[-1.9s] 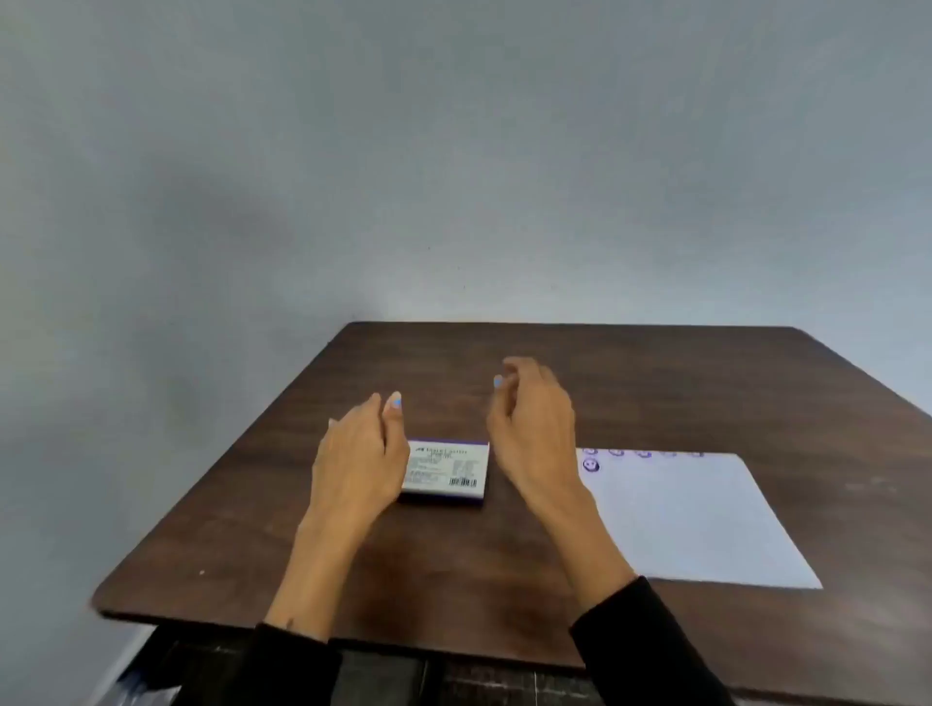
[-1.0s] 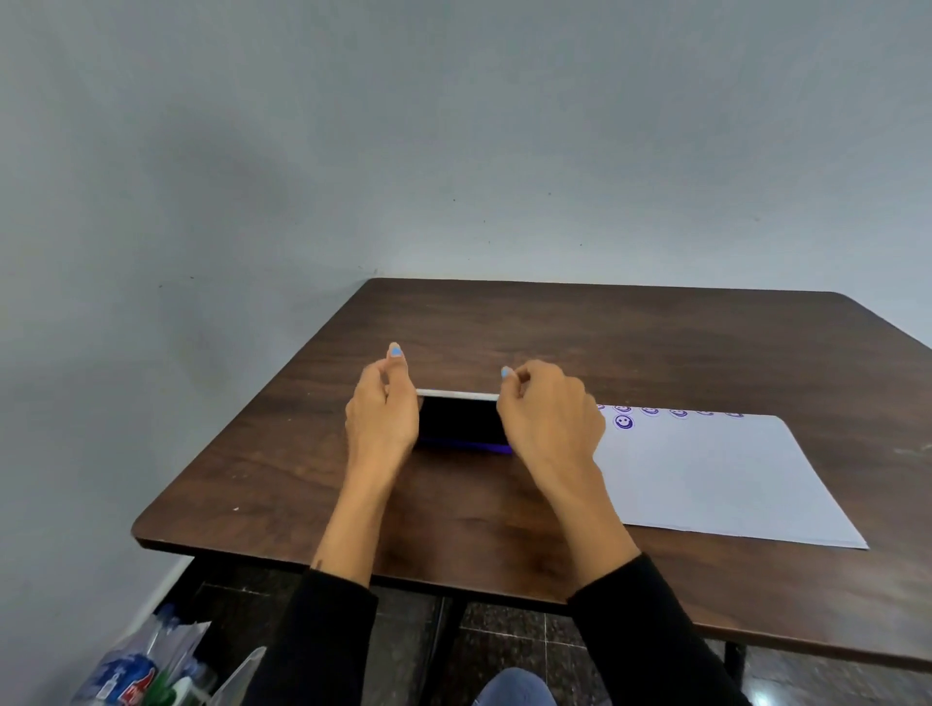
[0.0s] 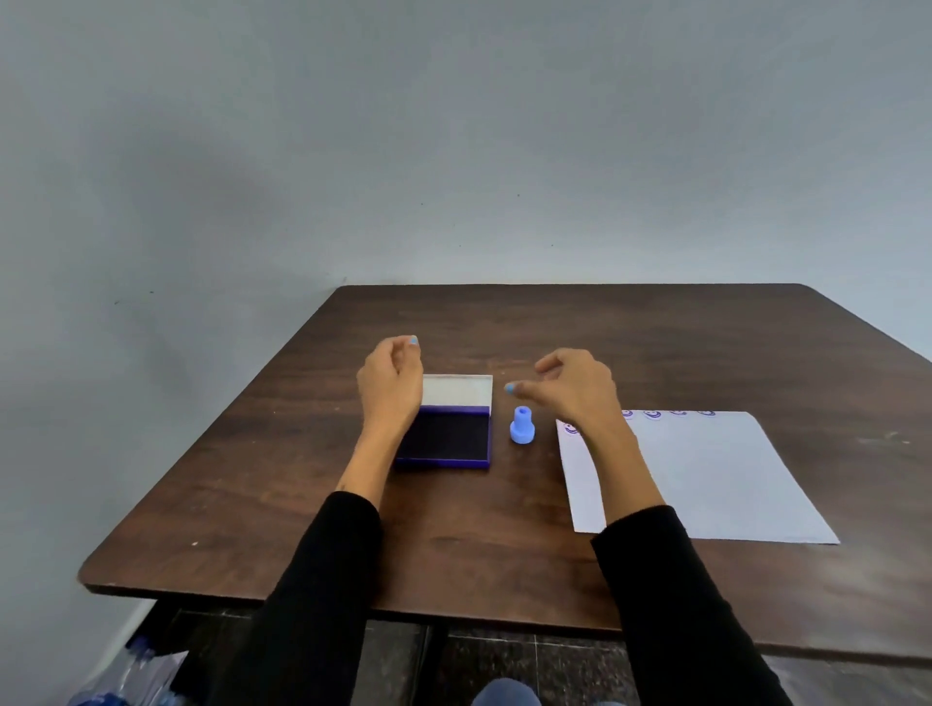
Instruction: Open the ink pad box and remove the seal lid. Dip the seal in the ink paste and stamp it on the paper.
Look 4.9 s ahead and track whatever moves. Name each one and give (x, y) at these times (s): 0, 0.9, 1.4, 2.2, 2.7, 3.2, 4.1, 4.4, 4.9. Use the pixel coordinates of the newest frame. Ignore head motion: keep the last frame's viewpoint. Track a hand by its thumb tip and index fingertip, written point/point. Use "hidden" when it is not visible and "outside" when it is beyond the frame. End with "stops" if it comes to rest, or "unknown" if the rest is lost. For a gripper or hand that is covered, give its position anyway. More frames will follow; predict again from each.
small blue seal stamp: (523, 424) (516, 382) (512, 383) (548, 366) (557, 360) (426, 392) (400, 432) (401, 431) (404, 421)
round blue seal lid: (523, 438) (503, 391) (501, 396) (530, 438) (536, 445) stops
left hand: (409, 337)/(413, 342) (514, 396)/(498, 382) (513, 392)/(497, 377) (541, 444)/(528, 426) (393, 385)/(380, 375) (391, 393)/(389, 388) (396, 393)/(401, 390) (395, 392)/(400, 390) (401, 384)/(405, 381)
right hand: (508, 381)/(534, 370) (496, 366)/(522, 370) (499, 377)/(513, 365) (545, 361)/(546, 344) (554, 351)/(550, 345) (434, 379)/(432, 362) (399, 420)/(401, 405) (404, 418)/(401, 403) (405, 408)/(408, 395)

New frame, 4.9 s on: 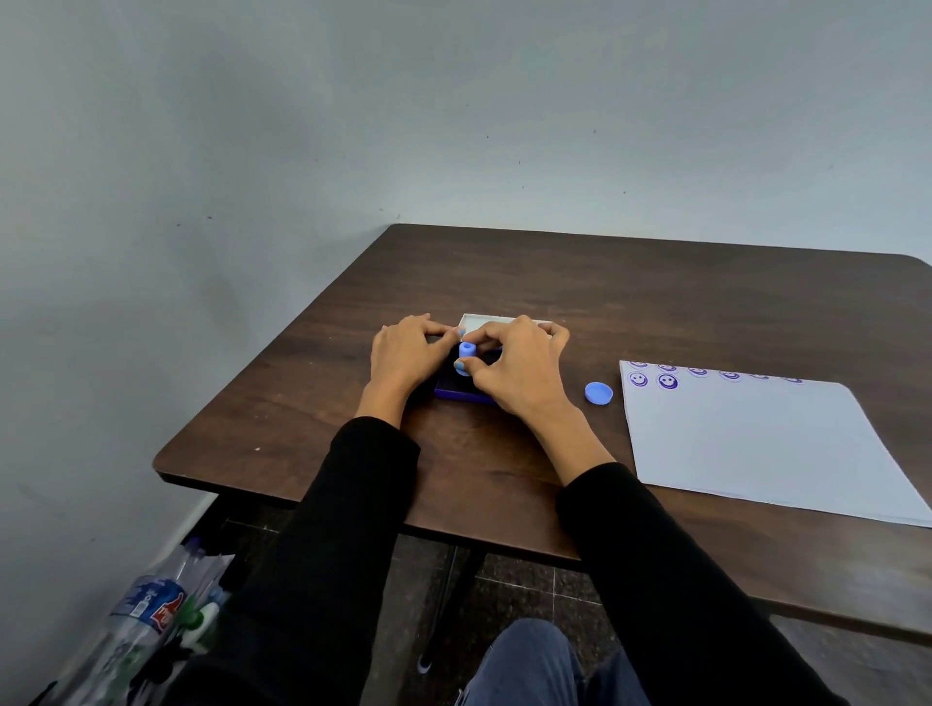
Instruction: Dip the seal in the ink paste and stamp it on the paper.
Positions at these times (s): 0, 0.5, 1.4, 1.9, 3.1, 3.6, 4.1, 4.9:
small blue seal stamp: (466, 357) (545, 300) (714, 368) (697, 388) (690, 397) (691, 397) (795, 375) (818, 376)
round blue seal lid: (599, 393) hidden hidden hidden hidden hidden hidden (595, 414)
left hand: (454, 327)/(457, 326) (493, 311)/(491, 303) (682, 430)/(657, 380) (681, 437)/(655, 385) (681, 447)/(650, 394) (684, 449)/(652, 394) (689, 451)/(656, 393) (598, 434)/(587, 403)
right hand: (461, 350)/(463, 337) (538, 293)/(555, 282) (704, 356)/(719, 358) (688, 374)/(704, 375) (680, 391)/(694, 390) (683, 393)/(693, 391) (793, 356)/(807, 368) (829, 356)/(838, 368)

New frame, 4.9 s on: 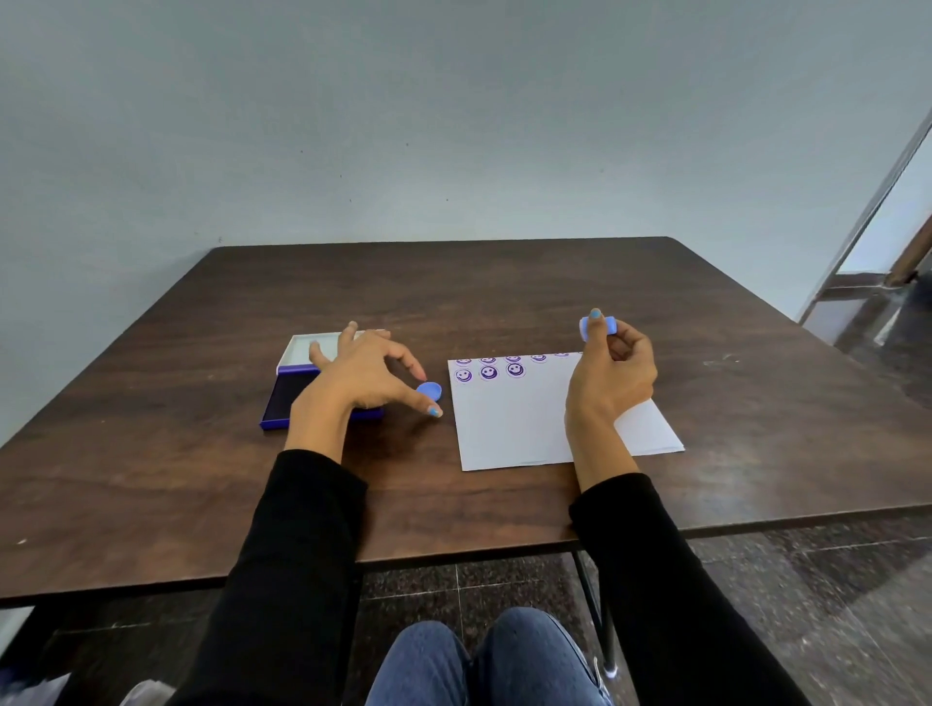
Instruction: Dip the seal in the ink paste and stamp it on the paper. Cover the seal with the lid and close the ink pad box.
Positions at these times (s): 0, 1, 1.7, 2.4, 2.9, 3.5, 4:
small blue seal stamp: (599, 328) (427, 291) (404, 299) (401, 301) (400, 304) (403, 311) (419, 341)
round blue seal lid: (428, 392) (389, 317) (391, 315) (389, 309) (390, 311) (395, 321) (415, 358)
left hand: (436, 411)/(424, 383) (393, 322)/(386, 312) (397, 319)/(385, 299) (392, 311)/(387, 287) (392, 315)/(385, 287) (399, 325)/(393, 296) (283, 321)/(270, 295)
right hand: (602, 310)/(611, 319) (421, 285)/(431, 284) (398, 290)/(408, 288) (400, 296)/(406, 289) (404, 296)/(408, 293) (403, 297)/(406, 297) (412, 333)/(416, 329)

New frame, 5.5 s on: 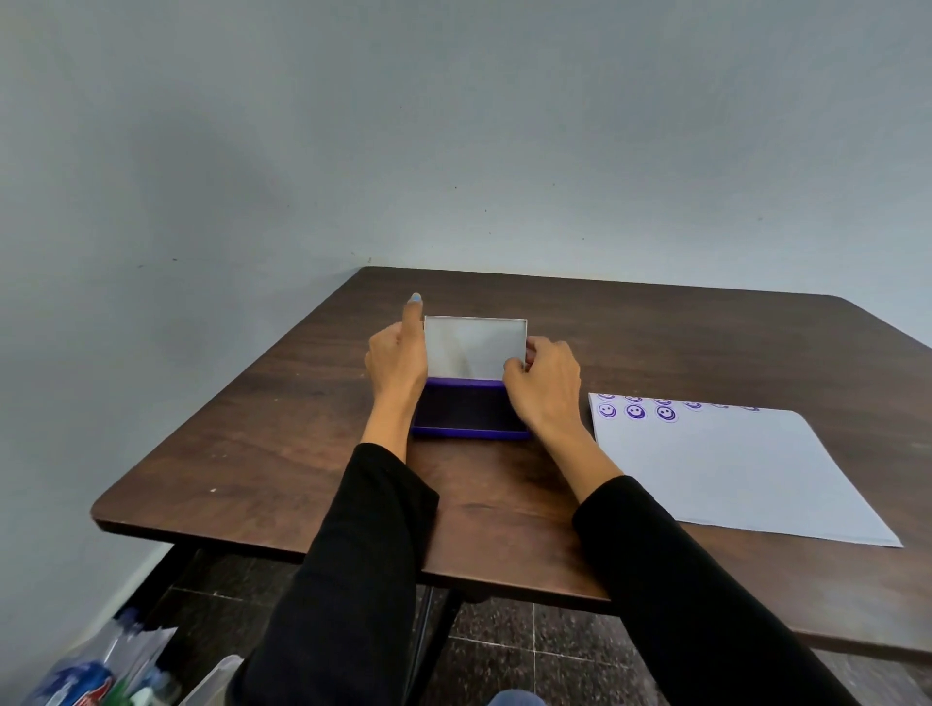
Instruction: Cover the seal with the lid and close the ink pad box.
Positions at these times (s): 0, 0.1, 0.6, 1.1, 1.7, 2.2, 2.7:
purple ink pad box with white lid: (473, 383) (472, 382) (474, 401) (472, 417) (472, 412) (474, 409) (483, 407)
left hand: (414, 293)/(426, 337) (410, 294)/(423, 338) (400, 323)/(418, 370) (413, 376)/(420, 386) (430, 390)/(431, 392) (433, 394)/(429, 394) (433, 387)/(419, 382)
right hand: (517, 360)/(524, 344) (517, 355)/(519, 342) (525, 336)/(522, 356) (513, 393)/(505, 396) (502, 402)/(496, 399) (498, 411)/(499, 408) (569, 361)/(572, 337)

